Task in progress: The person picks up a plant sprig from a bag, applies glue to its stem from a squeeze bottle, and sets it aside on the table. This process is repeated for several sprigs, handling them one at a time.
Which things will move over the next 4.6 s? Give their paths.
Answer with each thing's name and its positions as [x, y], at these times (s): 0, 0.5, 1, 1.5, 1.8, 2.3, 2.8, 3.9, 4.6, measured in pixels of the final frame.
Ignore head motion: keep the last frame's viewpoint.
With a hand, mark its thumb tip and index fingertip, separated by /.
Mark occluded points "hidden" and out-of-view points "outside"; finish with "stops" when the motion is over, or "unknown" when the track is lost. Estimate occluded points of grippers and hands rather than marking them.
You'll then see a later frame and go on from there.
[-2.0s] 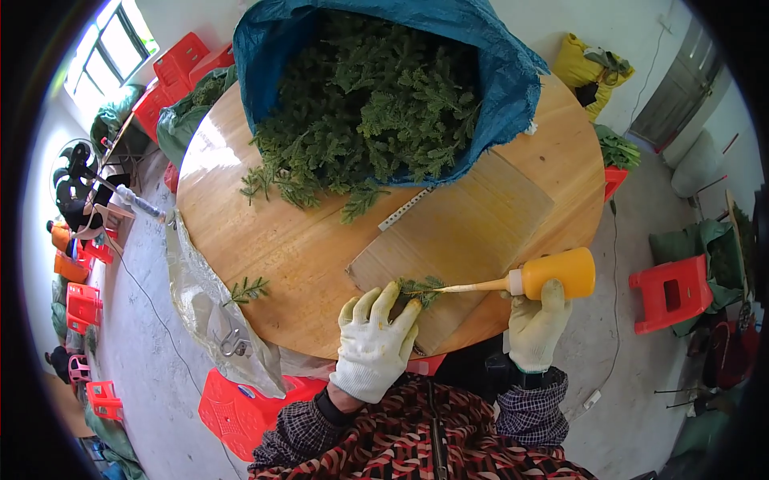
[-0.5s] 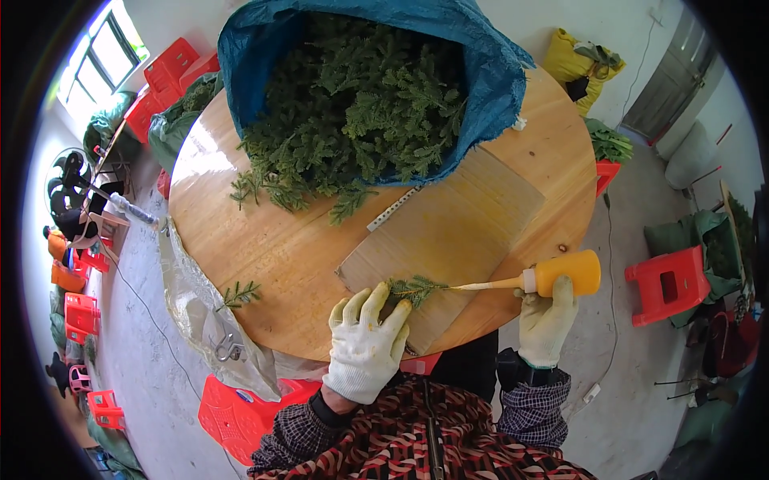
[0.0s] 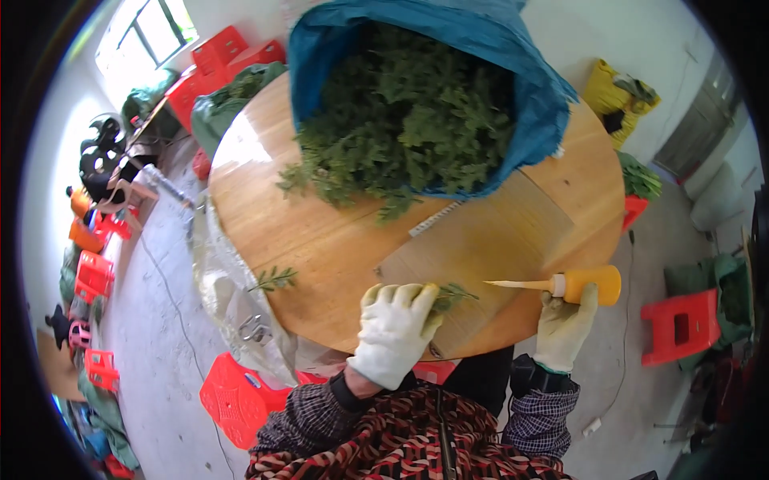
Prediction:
green fir sprig: [451, 296] [318, 276] [264, 287] [223, 294] [223, 294] [223, 294] [223, 294] hidden hidden
green fir sprig: [275, 280] [275, 280] [275, 280] [289, 266] [287, 273] [335, 285] [347, 291] hidden hidden
left hand: [436, 316]/[435, 291] [309, 299]/[305, 291] [252, 290]/[241, 281] [296, 297]/[288, 284] [295, 301]/[281, 296] [315, 308]/[308, 303] [329, 315]/[323, 311] [259, 255]/[252, 256] [289, 208]/[279, 212]

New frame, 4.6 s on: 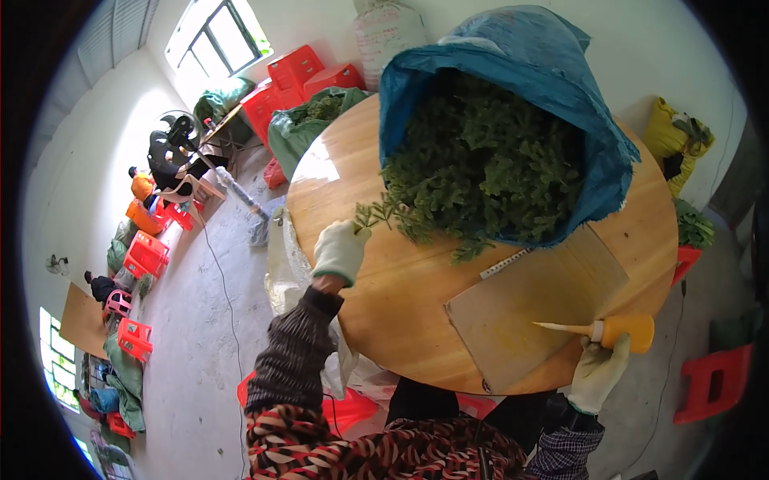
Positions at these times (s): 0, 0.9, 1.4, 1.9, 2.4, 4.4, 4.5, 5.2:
orange glue squeeze bottle: [625, 332] [630, 340] [604, 318] [592, 315] [587, 314] [616, 320] [617, 321] [623, 324]
green fir sprig: [374, 215] [503, 324] [502, 321] [500, 322] hidden [507, 321] stops
left hand: [368, 234]/[357, 237] [474, 354]/[477, 326] [485, 371]/[484, 335] [487, 372]/[485, 336] unknown
right hand: [629, 333]/[617, 322] [637, 341]/[627, 324] [610, 322]/[595, 304] [591, 320]/[583, 302] [584, 318]/[578, 304] [616, 318]/[609, 311] [616, 318]/[610, 311] [627, 323]/[615, 315]

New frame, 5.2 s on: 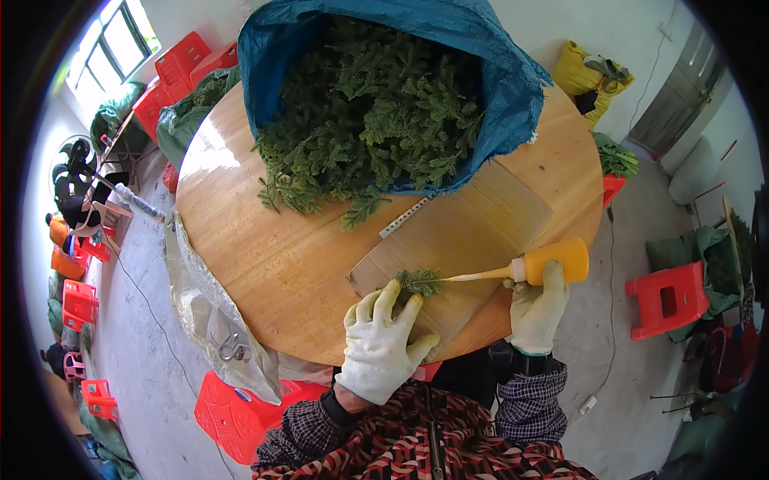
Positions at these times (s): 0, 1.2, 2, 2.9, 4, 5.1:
orange glue squeeze bottle: [554, 262] [564, 263] [560, 264] [559, 266] [530, 262] [524, 256]
green fir sprig: [418, 282] [275, 278] hidden hidden hidden hidden
green fir sprig: hidden hidden [275, 194] [355, 262] [410, 291] [410, 289]
left hand: [426, 340]/[417, 299] [279, 303]/[267, 286] [275, 210]/[257, 204] [339, 277]/[329, 247] [413, 346]/[406, 310] [415, 348]/[407, 312]
right hand: [559, 260]/[543, 253] [569, 260]/[552, 250] [568, 261]/[548, 252] [566, 263]/[549, 253] [535, 266]/[513, 253] [524, 261]/[508, 251]

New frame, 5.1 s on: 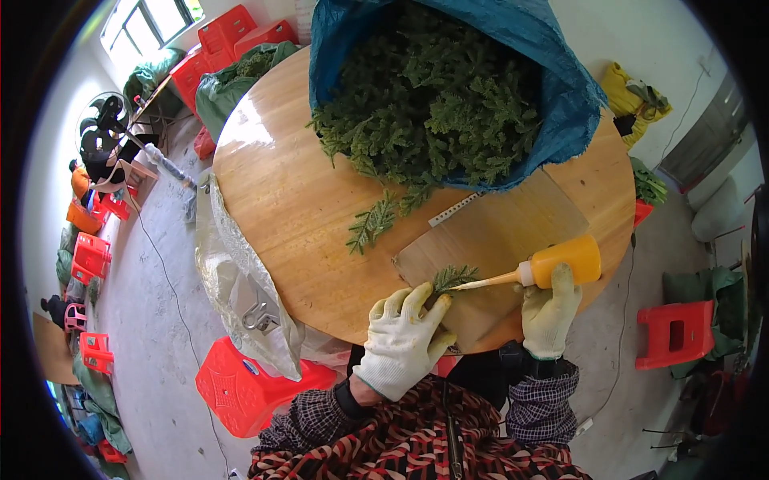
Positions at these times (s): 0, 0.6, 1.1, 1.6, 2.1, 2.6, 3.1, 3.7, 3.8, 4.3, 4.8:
orange glue squeeze bottle: [564, 262] [564, 259] [572, 258] [579, 260] [584, 267] [590, 271] stops
green fir sprig: [452, 280] [453, 281] [454, 281] [454, 281] [455, 282] [450, 285] [364, 291] [357, 278] [322, 272] hidden hidden
right hand: [565, 267]/[549, 256] [567, 261]/[547, 253] [573, 258]/[557, 253] [581, 259]/[566, 253] [585, 265]/[577, 257] [595, 269]/[584, 259] [602, 271]/[588, 258] [599, 271]/[586, 257] stops

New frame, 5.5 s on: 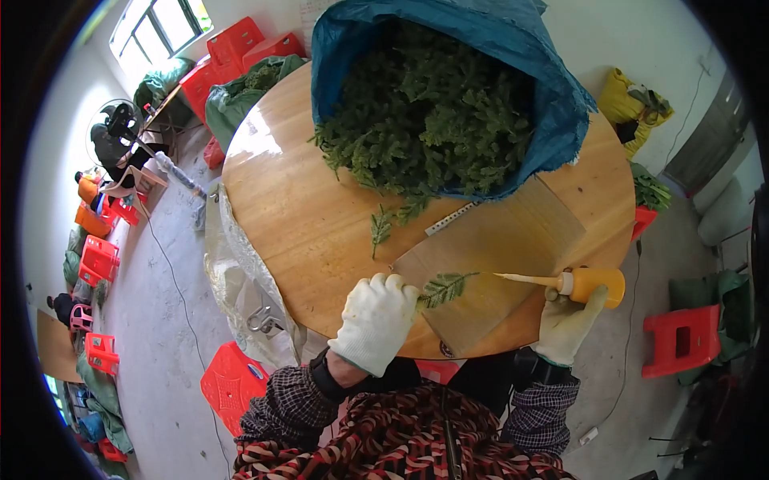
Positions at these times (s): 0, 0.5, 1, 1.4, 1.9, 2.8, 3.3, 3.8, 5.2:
orange glue squeeze bottle: [595, 286] [581, 282] [561, 277] [567, 275] [560, 273] [581, 275] [587, 277] [592, 281] [608, 283]
left hand: [414, 302]/[406, 298] [437, 322]/[435, 303] [444, 335]/[445, 310] [444, 337]/[446, 311] unknown
right hand: [605, 287]/[588, 270] [591, 281]/[571, 265] [564, 278]/[550, 265] [570, 276]/[555, 262] [562, 275]/[548, 260] [585, 273]/[571, 262] [592, 274]/[577, 265] [600, 279]/[584, 269] [617, 280]/[601, 266]

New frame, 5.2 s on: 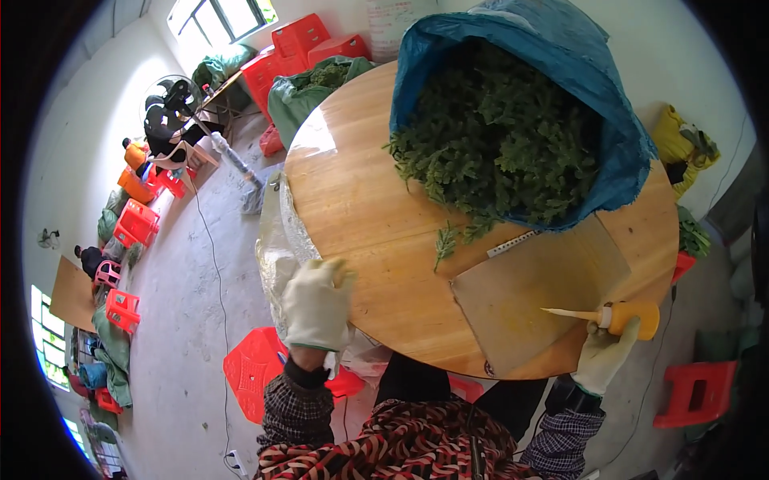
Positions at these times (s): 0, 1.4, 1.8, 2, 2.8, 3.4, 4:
orange glue squeeze bottle: [632, 319] [620, 316] [600, 305] [590, 299] [595, 301] [594, 301] [587, 294]
green fir sprig: [446, 244] [500, 309] [496, 306] [496, 305] [493, 309] stops
left hand: [345, 271]/[333, 262] [461, 331]/[454, 325] [461, 328]/[456, 321] [463, 328]/[458, 321] [462, 328]/[456, 324] [459, 334]/[448, 328] [459, 334]/[449, 327]
right hand: [640, 317]/[627, 302] [627, 315]/[613, 300] [604, 312]/[592, 290] [589, 307]/[580, 286] [599, 306]/[582, 287] [597, 307]/[583, 286] [587, 300]/[576, 285]

